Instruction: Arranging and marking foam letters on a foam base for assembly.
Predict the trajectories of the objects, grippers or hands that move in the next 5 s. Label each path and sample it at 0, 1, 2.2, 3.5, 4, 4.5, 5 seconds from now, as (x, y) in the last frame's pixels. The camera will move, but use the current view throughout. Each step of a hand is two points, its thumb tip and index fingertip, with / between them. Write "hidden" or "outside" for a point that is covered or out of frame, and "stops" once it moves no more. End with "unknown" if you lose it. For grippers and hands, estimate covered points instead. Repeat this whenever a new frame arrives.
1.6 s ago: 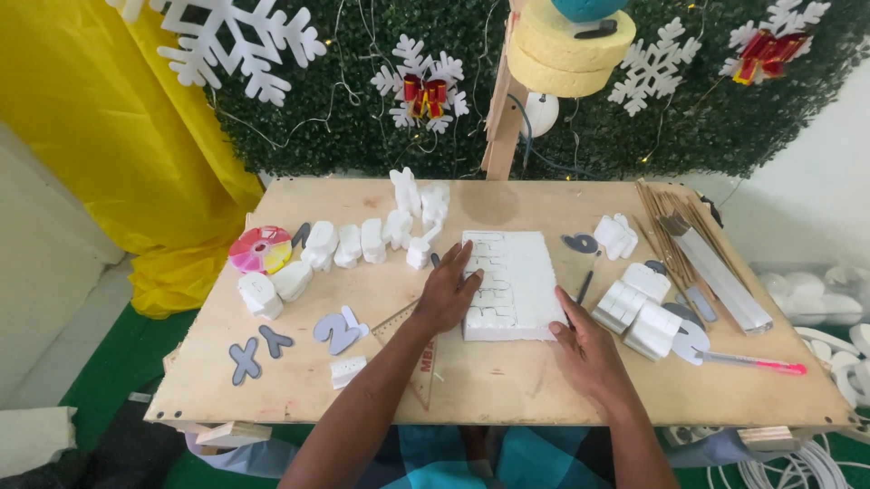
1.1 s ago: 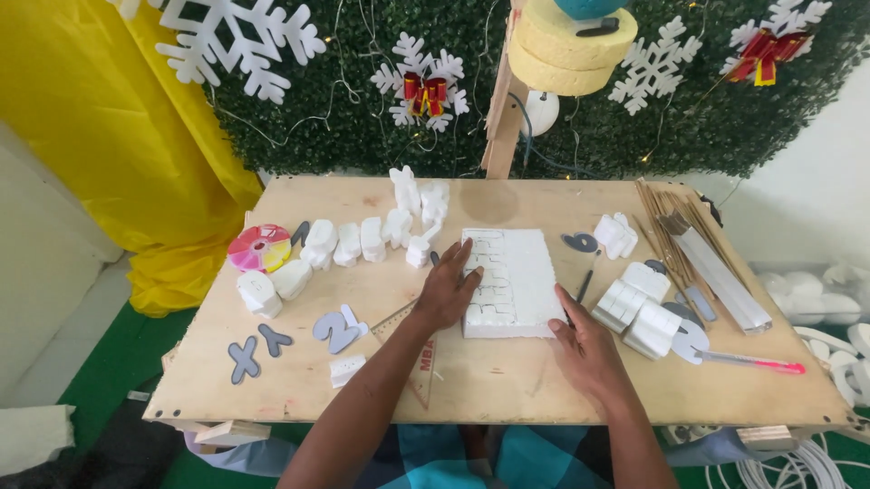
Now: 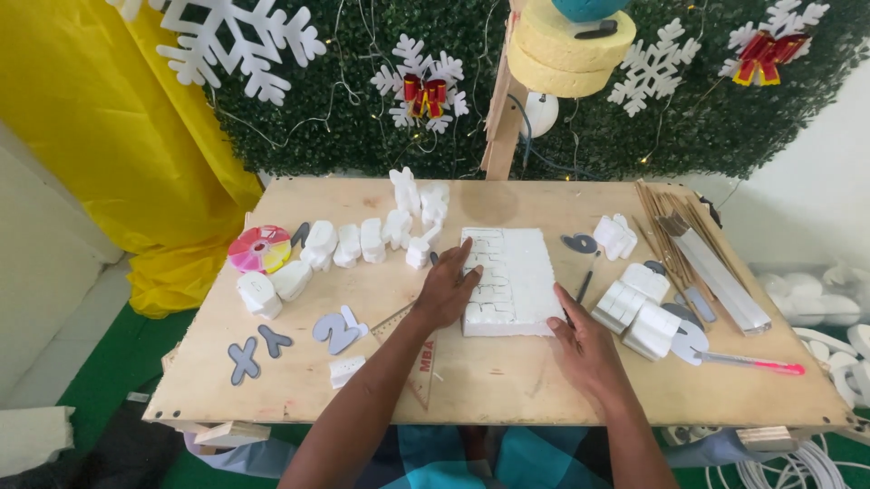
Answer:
white foam block with traced letters: (506, 280) (506, 276) (506, 272) (504, 268) stops
right hand: (553, 315)/(556, 286) (552, 312)/(555, 283) (551, 310)/(554, 282) (548, 307)/(552, 278) (547, 304)/(552, 277) (546, 298)/(551, 271) (546, 294)/(552, 268)

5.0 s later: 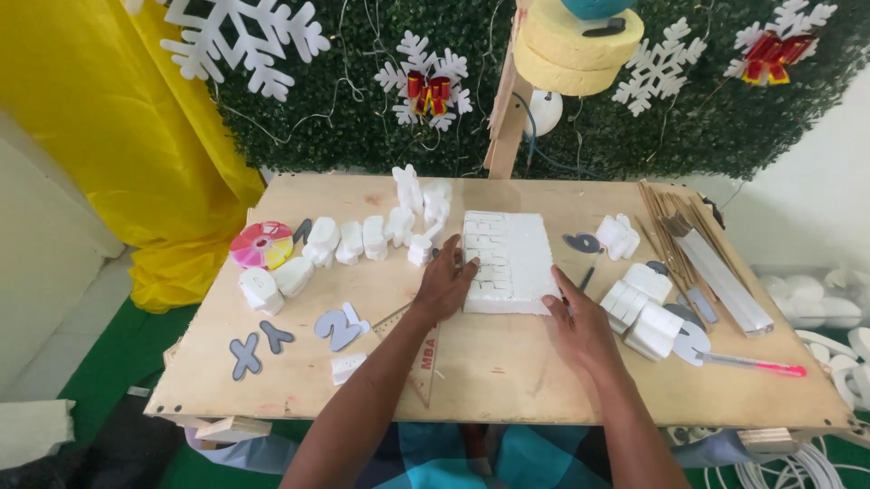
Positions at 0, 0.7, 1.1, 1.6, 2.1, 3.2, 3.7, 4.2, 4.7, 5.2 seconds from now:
right hand: (549, 294)/(555, 269) (548, 295)/(554, 269) (549, 293)/(555, 267) (548, 291)/(555, 265) (546, 289)/(553, 263) (544, 284)/(552, 261) (544, 280)/(554, 259) stops

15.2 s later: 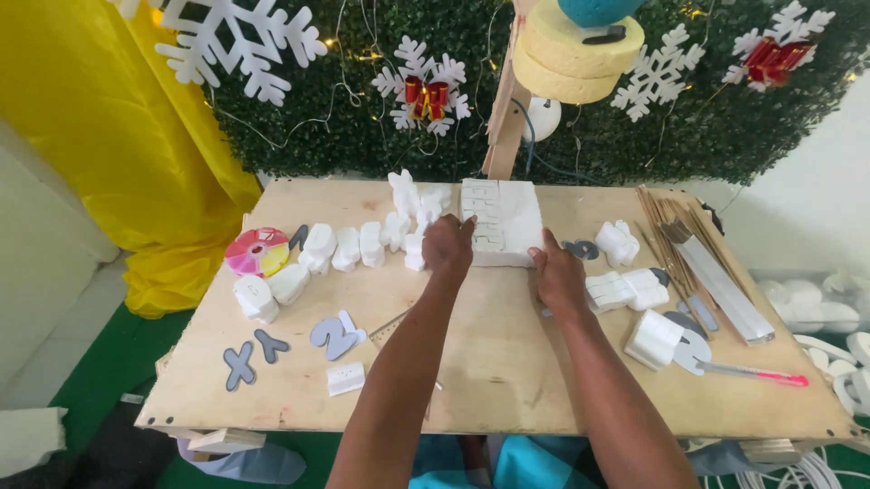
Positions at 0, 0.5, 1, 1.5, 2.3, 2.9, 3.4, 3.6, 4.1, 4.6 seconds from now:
white foam block with traced letters: (499, 221) (499, 221) (497, 221) (496, 219) (497, 218) (496, 217) (495, 216) (492, 217) (478, 219) (479, 224)
right hand: (534, 244)/(546, 231) (535, 245)/(547, 231) (533, 243)/(545, 229) (534, 243)/(546, 229) (534, 240)/(545, 227) (534, 241)/(547, 227) (534, 241)/(547, 227) (533, 240)/(547, 227) (532, 241)/(540, 228) (557, 251)/(557, 234)

